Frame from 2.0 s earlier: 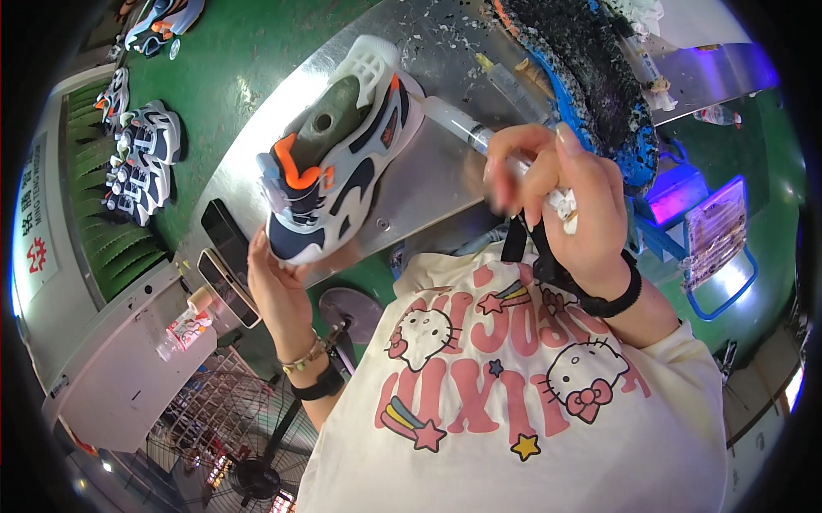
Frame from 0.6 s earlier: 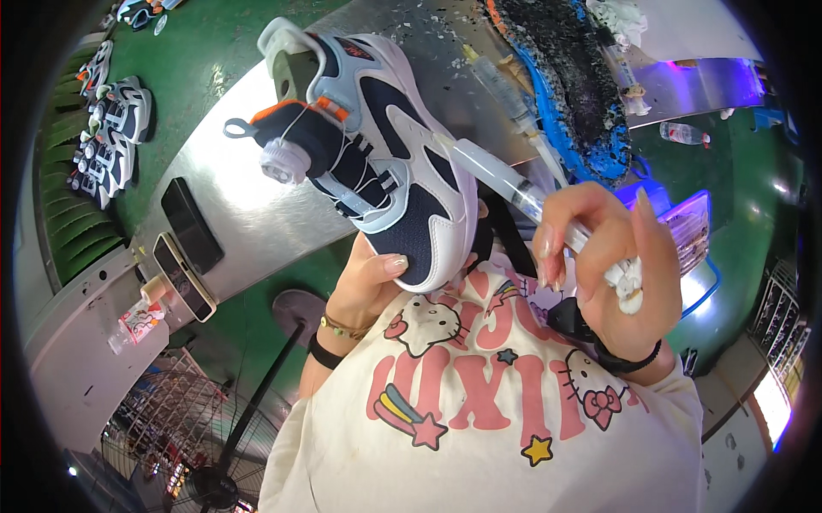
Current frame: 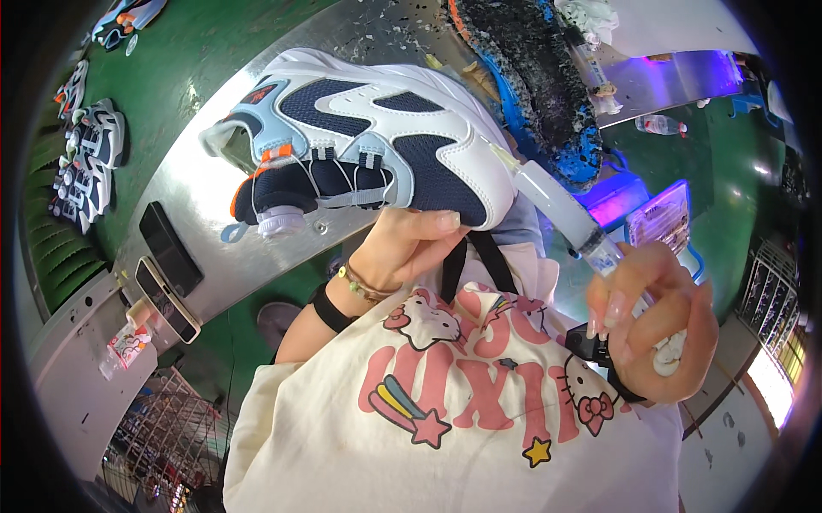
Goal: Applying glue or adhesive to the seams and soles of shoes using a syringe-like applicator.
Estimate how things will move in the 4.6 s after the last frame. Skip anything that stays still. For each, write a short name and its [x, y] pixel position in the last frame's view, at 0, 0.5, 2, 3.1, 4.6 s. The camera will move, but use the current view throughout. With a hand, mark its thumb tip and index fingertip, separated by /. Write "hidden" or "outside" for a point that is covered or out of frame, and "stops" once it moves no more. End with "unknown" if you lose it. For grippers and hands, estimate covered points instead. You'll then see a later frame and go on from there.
clear glue syringe: [581, 231] [618, 200] [562, 79] [592, 51] [613, 111]
navy and white sneaker: [366, 147] [387, 108] [326, 110] outside outside
navy and white sneaker: [105, 132] [105, 132] [105, 132] [105, 132] [287, 176]
left hand: [443, 220]/[462, 172] [482, 127]/[495, 70] [378, 160]/[459, 118] [146, 87]/[156, 80] [276, 329]/[279, 314]
right hand: [713, 283]/[638, 357] [739, 299]/[648, 362] [530, 257]/[501, 115] [651, 130]/[577, 119] [628, 135]/[577, 150]

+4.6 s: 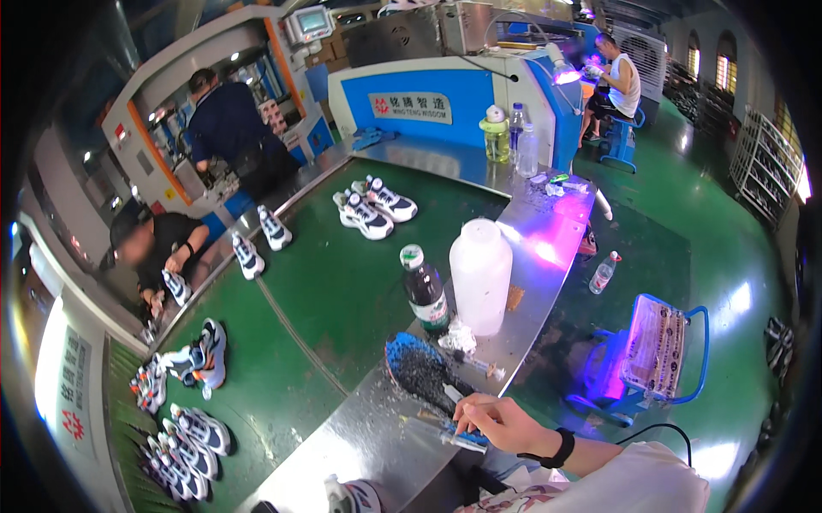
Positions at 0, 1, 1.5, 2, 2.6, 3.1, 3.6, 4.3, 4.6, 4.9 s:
clear glue syringe: [462, 403] [408, 440] [400, 436] [385, 446] [402, 461] [419, 464] [417, 457] [406, 464] [414, 468] [419, 468]
navy and white sneaker: [353, 496] [326, 463] [324, 455] [333, 458] [335, 465] [340, 468] [342, 459] [362, 493] [379, 496] [385, 494]
left hand: outside [340, 448]/[318, 419] [322, 446]/[302, 416] [276, 423]/[274, 404] [261, 418]/[266, 400] [262, 417]/[270, 401] [274, 426]/[288, 423] outside outside outside
right hand: [469, 410]/[463, 429] [475, 407]/[449, 480] [443, 404]/[444, 462] [428, 416]/[428, 464] [443, 427]/[443, 476] [457, 433]/[461, 478] [454, 435]/[458, 477] [436, 443]/[442, 482] [445, 443]/[450, 483] [450, 444]/[452, 483]

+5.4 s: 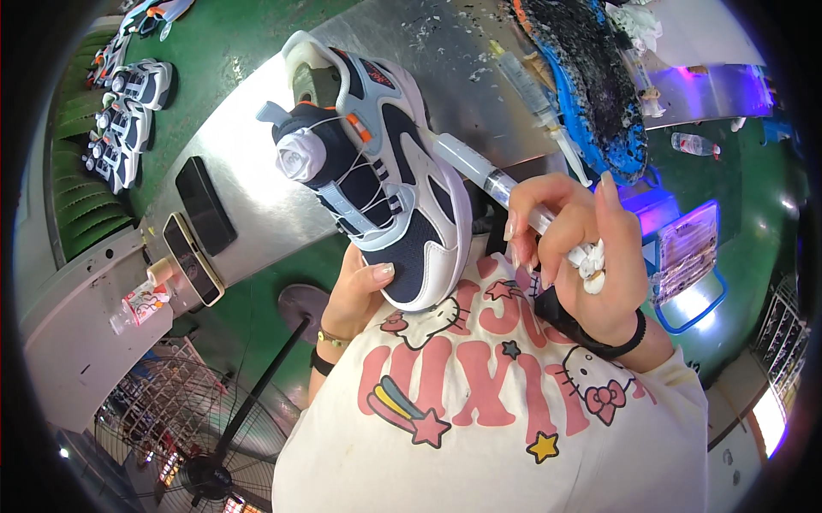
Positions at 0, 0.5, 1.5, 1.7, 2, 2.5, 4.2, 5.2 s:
clear glue syringe: [495, 183] [540, 214] [658, 194] [664, 182] [647, 137] [626, 149] [706, 128] [689, 142]
navy and white sneaker: [383, 173] [395, 168] [442, 98] [445, 84] [436, 43] [420, 16] outside hidden
navy and white sneaker: [145, 83] [145, 83] [145, 83] [145, 83] [145, 83] [145, 83] [145, 83] [405, 113]
left hand: [385, 265]/[401, 212] [431, 262]/[447, 196] [526, 142]/[537, 96] [538, 117]/[546, 71] [522, 48]/[534, 39] [514, 8]/[536, 26] outside [414, 0]/outside
right hand: [625, 205]/[549, 217] [659, 251]/[603, 313] [774, 290]/[678, 344] [771, 294]/[672, 336] [759, 282]/[650, 299] [682, 270]/[626, 269] [749, 167]/[704, 182] [747, 206]/[674, 208]

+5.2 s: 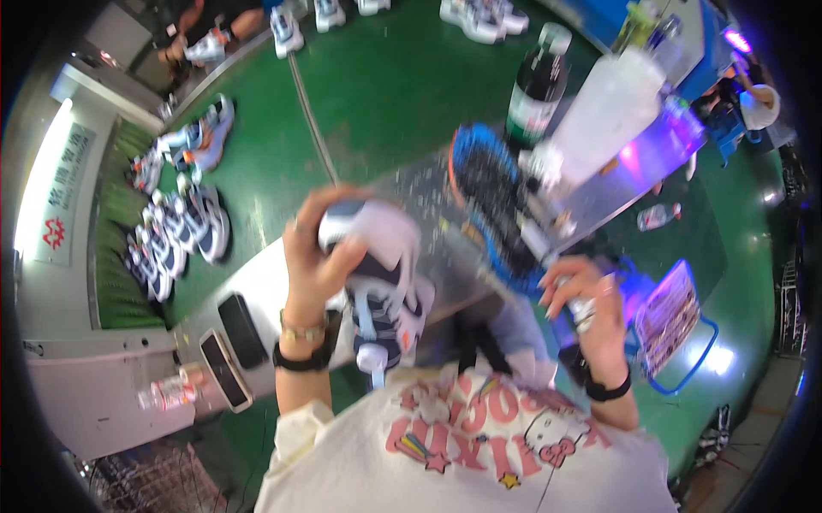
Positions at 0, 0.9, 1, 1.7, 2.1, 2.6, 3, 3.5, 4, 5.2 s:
clear glue syringe: [550, 260] [489, 258] [472, 258] [431, 262] [432, 282] [445, 300] [458, 309] [465, 310] [445, 294] [464, 313]
navy and white sneaker: [383, 280] [383, 272] [368, 270] [344, 281] [336, 284] [338, 285] [339, 282] [339, 276] [330, 286] [402, 316]
left hand: [361, 240]/[344, 195] [372, 227]/[362, 173] [334, 210]/[334, 166] [255, 185]/[272, 167] [267, 187]/[281, 174] [274, 186]/[289, 176] [272, 193]/[288, 185] [282, 201]/[291, 200] [266, 298]/[277, 303] [425, 380]/[432, 337]
right hand: [609, 280]/[556, 309] [617, 249]/[550, 335] [574, 244]/[534, 319] [513, 248]/[477, 315] [500, 275]/[476, 332] [507, 296]/[492, 347] [517, 306]/[502, 354] [513, 317]/[503, 353] [490, 289]/[475, 338] [539, 297]/[505, 338]

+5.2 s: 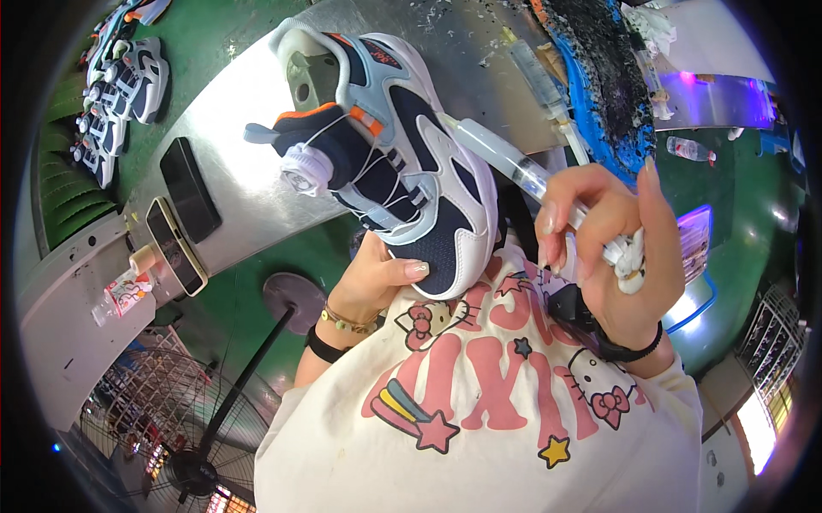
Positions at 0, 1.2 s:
clear glue syringe: [520, 171] [652, 213]
navy and white sneaker: [392, 160] [430, 114]
left hand: [423, 269]/[434, 197] [519, 174]/[533, 141]
right hand: [666, 189]/[587, 236] [766, 290]/[685, 362]

